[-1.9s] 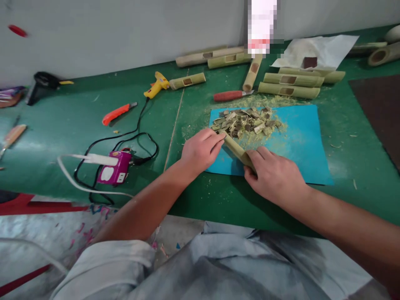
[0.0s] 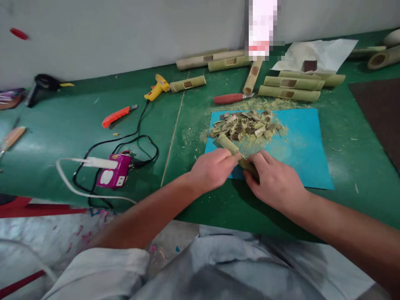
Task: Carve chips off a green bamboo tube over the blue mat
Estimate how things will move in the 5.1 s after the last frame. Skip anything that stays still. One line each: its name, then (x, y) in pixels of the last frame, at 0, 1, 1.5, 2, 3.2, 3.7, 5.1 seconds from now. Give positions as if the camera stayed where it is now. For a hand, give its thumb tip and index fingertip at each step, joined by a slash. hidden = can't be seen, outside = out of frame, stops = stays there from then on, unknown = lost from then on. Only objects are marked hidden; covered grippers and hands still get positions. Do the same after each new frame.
small piece of sandpaper: (240, 155) (223, 136) hidden hidden (218, 137) hidden hidden
left hand: (232, 156)/(233, 151) (227, 148)/(228, 144) (222, 143)/(223, 139) (224, 147)/(227, 144) (223, 148)/(225, 145) stops
right hand: (248, 169)/(250, 166) (247, 171)/(249, 168) (248, 171)/(248, 169) (248, 171)/(250, 173) (249, 173)/(248, 176) stops

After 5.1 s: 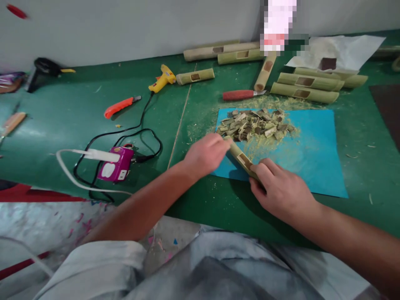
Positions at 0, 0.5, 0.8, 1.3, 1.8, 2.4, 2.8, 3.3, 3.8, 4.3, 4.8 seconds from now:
left hand: (231, 150)/(233, 146) (230, 151)/(232, 147) (232, 154)/(234, 148) (235, 156)/(237, 152) (234, 152)/(235, 150) (233, 151)/(235, 149) (232, 148)/(232, 148) (231, 150)/(233, 148) (231, 151)/(234, 147) (231, 152)/(234, 148) (235, 162)/(240, 154)

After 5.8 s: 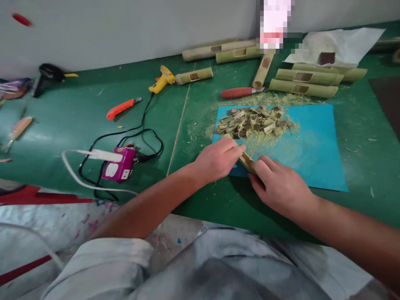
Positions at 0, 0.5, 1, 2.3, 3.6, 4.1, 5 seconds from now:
green bamboo tube with rectangular slot: (246, 159) (245, 160) (247, 160) (247, 155) (246, 155) (245, 155) (238, 150)
small piece of sandpaper: hidden hidden hidden (234, 142) (252, 158) stops
left hand: (238, 157)/(244, 150) (238, 159)/(244, 151) (240, 158)/(243, 153) (230, 148)/(235, 142) (249, 166)/(252, 159) (251, 166)/(253, 157) (253, 165)/(252, 161)
right hand: (254, 173)/(256, 177) (253, 173)/(253, 177) (253, 174)/(253, 176) (257, 169)/(257, 166) (259, 169)/(265, 170) (257, 169)/(263, 171) (258, 170)/(259, 173)

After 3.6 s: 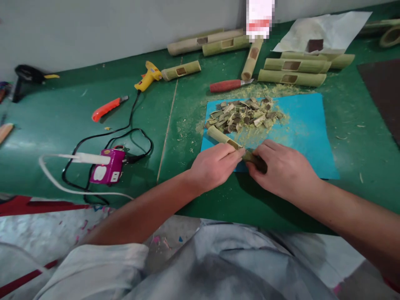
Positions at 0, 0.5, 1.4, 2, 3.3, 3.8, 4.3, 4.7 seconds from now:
green bamboo tube with rectangular slot: (238, 148) (237, 149) (229, 144) (227, 143) (224, 140) (241, 152) (238, 149) (238, 146)
small piece of sandpaper: (243, 151) (243, 150) (245, 151) (244, 151) (244, 150) (242, 147) (232, 142) (232, 138)
left hand: (240, 160)/(243, 152) (242, 159)/(245, 150) (243, 158)/(244, 154) (243, 159)/(244, 154) (243, 158)/(245, 154) (237, 153)/(243, 146) (229, 146)/(233, 141) (226, 143)/(232, 137)

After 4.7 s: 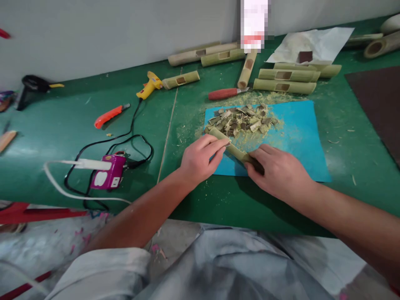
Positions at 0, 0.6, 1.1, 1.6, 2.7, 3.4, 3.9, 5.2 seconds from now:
left hand: (223, 147)/(229, 142) (229, 151)/(229, 147) (231, 158)/(231, 152) (229, 159)/(232, 152) (228, 159)/(231, 152) (228, 158)/(231, 151) (228, 159)/(231, 152) (227, 161)/(229, 154)

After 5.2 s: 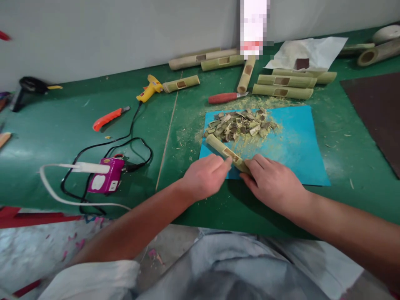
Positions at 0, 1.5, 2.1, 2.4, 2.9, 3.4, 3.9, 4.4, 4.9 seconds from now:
green bamboo tube with rectangular slot: (232, 156) (234, 157) (231, 157) (232, 156) (233, 158) (233, 157) (235, 143) (275, 104) (330, 64)
small piece of sandpaper: hidden (221, 145) (210, 136) (209, 137) (211, 142) (219, 148) (188, 130) (197, 132) (199, 133)
left hand: (227, 165)/(229, 158) (215, 146)/(218, 141) (213, 146)/(216, 141) (213, 147)/(216, 142) (214, 151)/(218, 146) (214, 151)/(220, 146) (181, 134)/(189, 130) (190, 136)/(197, 132) (193, 136)/(199, 133)
right hand: (244, 171)/(248, 172) (245, 172)/(240, 160) (242, 174)/(236, 164) (246, 170)/(241, 160) (246, 171)/(244, 165) (246, 169)/(248, 166) (254, 155)/(250, 147) (262, 141)/(263, 130) (291, 114)/(300, 104)

